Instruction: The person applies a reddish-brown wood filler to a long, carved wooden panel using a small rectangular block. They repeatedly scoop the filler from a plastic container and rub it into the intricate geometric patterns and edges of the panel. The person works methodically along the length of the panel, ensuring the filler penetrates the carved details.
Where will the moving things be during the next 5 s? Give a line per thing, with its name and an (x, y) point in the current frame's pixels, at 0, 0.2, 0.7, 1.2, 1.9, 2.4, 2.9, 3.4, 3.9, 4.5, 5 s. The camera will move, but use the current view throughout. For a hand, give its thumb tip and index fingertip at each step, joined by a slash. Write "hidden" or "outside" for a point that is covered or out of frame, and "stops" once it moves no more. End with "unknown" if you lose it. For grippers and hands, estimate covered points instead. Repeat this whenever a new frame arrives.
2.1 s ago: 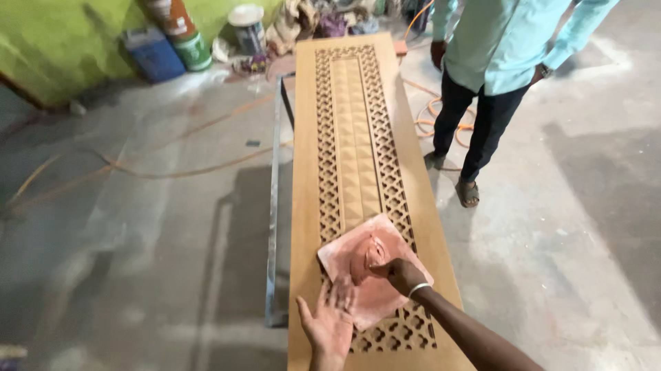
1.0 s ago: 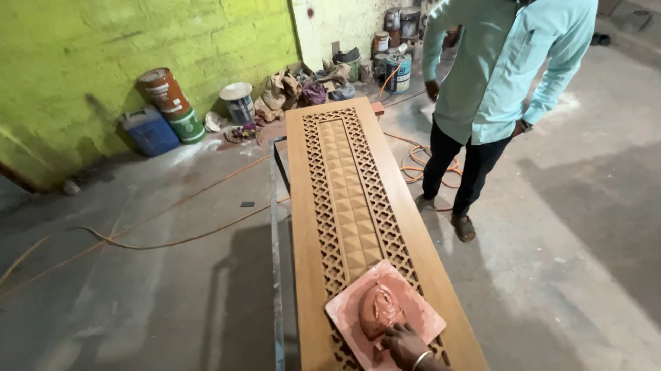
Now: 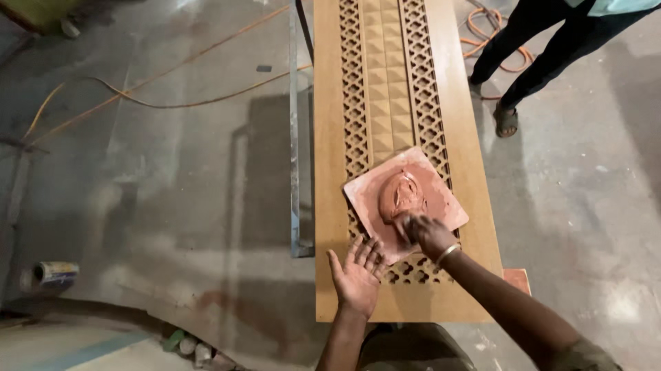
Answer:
filler-coated rectangular putty scraper: (404, 228) (407, 221) (409, 229) (413, 227) (586, 274) (586, 273) (477, 224) (425, 231) (408, 224) (462, 193) (659, 139)
left hand: (329, 250)/(362, 236) (330, 254)/(363, 242) (338, 258)/(368, 251) (357, 267)/(384, 263) (525, 283)/(531, 267) outside (549, 286)/(550, 277) (433, 282)/(443, 277) (421, 276)/(433, 268) (439, 232)/(435, 223) outside
right hand: (415, 237)/(407, 226) (421, 232)/(417, 230) (408, 236)/(401, 234) (421, 235)/(415, 230) (607, 274)/(597, 277) (619, 276)/(600, 273) (490, 227)/(482, 226) (434, 241)/(424, 241) (414, 236)/(408, 235) (467, 189)/(466, 192) outside/(653, 141)

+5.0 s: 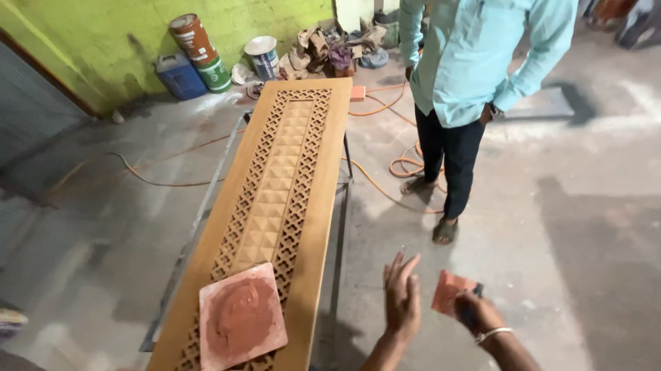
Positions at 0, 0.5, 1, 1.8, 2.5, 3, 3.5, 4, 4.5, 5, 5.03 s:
filler-coated rectangular putty scraper: (454, 295) (445, 271) (423, 237) (395, 180) (367, 108) (351, 98) (356, 103) (355, 94) stops
left hand: (420, 279)/(421, 260) (429, 230)/(424, 209) (512, 250)/(543, 269) (352, 180)/(347, 181) (341, 96)/(336, 92) (339, 88)/(339, 80) stops
right hand: (458, 292)/(452, 295) (447, 268)/(440, 271) (431, 230)/(425, 232) (401, 175)/(400, 178) (370, 106)/(371, 108) (351, 97)/(353, 101) (357, 102)/(357, 105) (356, 92)/(357, 95) stops

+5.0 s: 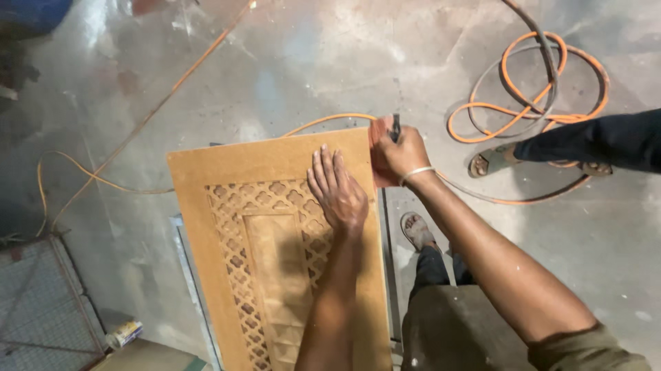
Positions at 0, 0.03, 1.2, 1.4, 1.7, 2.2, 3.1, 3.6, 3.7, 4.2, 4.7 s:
filler-coated rectangular putty scraper: (383, 146) (382, 143) (380, 173) (391, 155) (385, 191) (383, 161) (385, 210) (387, 222) (393, 245) (404, 220) (405, 258)
left hand: (345, 172)/(336, 149) (344, 173)/(336, 149) (343, 173)/(333, 152) (342, 169)/(334, 149) (341, 171)/(333, 151) (341, 172)/(333, 151) (341, 173)/(334, 154) (339, 175)/(332, 156) (338, 178)/(331, 160) (346, 217)/(338, 199) (348, 231)/(335, 213)
right hand: (384, 135)/(389, 146) (386, 134)/(391, 145) (382, 176)/(387, 175) (397, 156)/(402, 162) (391, 198)/(395, 201) (388, 170)/(393, 172) (397, 222)/(381, 204) (396, 236)/(382, 215) (400, 255)/(385, 236) (408, 232)/(396, 212) (412, 269)/(398, 255)

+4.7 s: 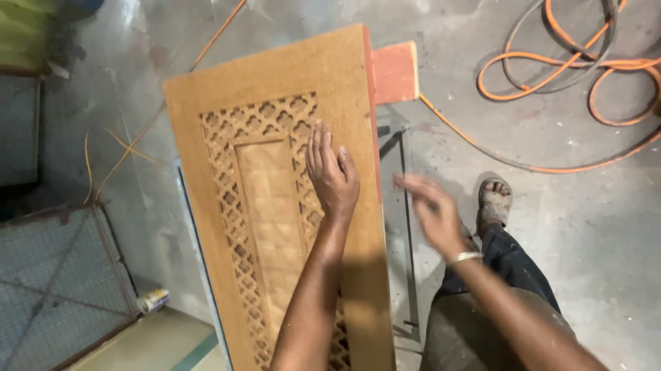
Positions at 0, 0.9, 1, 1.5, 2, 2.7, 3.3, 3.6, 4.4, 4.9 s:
filler-coated rectangular putty scraper: (409, 187) (405, 249) (416, 212) (397, 193) (407, 233) (408, 322) (414, 286) (404, 313) (402, 269) (437, 285)
left hand: (341, 150)/(327, 127) (352, 214)/(338, 192) (357, 222)/(342, 201) (365, 248)/(352, 227) (359, 245)/(344, 225) (357, 254)/(342, 231) (368, 327)/(354, 304) (367, 323)/(352, 302) (373, 344)/(354, 325) (380, 343)/(360, 323)
right hand: (417, 201)/(401, 183) (412, 258)/(397, 239) (419, 222)/(408, 204) (408, 206)/(391, 186) (413, 251)/(405, 231) (414, 331)/(400, 314) (422, 297)/(408, 280) (416, 323)/(397, 309) (413, 276)/(398, 269) (451, 291)/(439, 272)

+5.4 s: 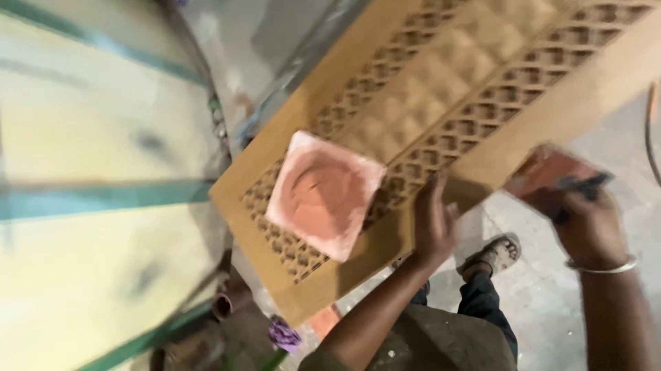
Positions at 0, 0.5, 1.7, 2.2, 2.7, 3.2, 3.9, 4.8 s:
filler-coated rectangular putty scraper: (555, 180) (323, 233) (327, 235) (438, 226) outside (622, 108) outside hidden
left hand: (452, 204)/(441, 174) (312, 245)/(294, 229) (310, 246)/(292, 233) (338, 232)/(321, 214) outside (635, 78)/(651, 48) outside unknown
right hand: (560, 197)/(550, 164) (337, 231)/(340, 229) (343, 234)/(342, 228) (444, 232)/(443, 223) outside (612, 120)/(618, 106) outside unknown

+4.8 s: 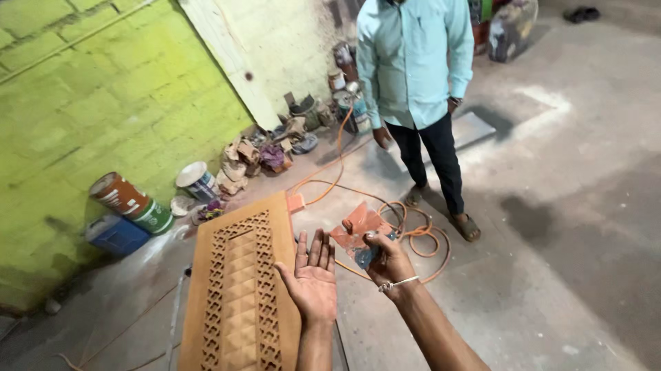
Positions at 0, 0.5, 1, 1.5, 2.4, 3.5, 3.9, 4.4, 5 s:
filler-coated rectangular putty scraper: (362, 234) (374, 252) (366, 313) outside (329, 326) (319, 322) (312, 304) (331, 368) (319, 347)
left hand: (274, 263)/(305, 232) (291, 289)/(324, 257) outside/(296, 329) outside (303, 367)/(290, 355) (303, 367)/(290, 356) (303, 367)/(291, 356) (297, 370)/(287, 357) outside/(288, 359)
right hand: (370, 236)/(365, 223) (381, 251)/(372, 241) (380, 307)/(370, 301) outside (330, 329)/(329, 329) (319, 328)/(316, 321) (316, 309)/(307, 299) outside/(325, 362) (324, 353)/(315, 343)

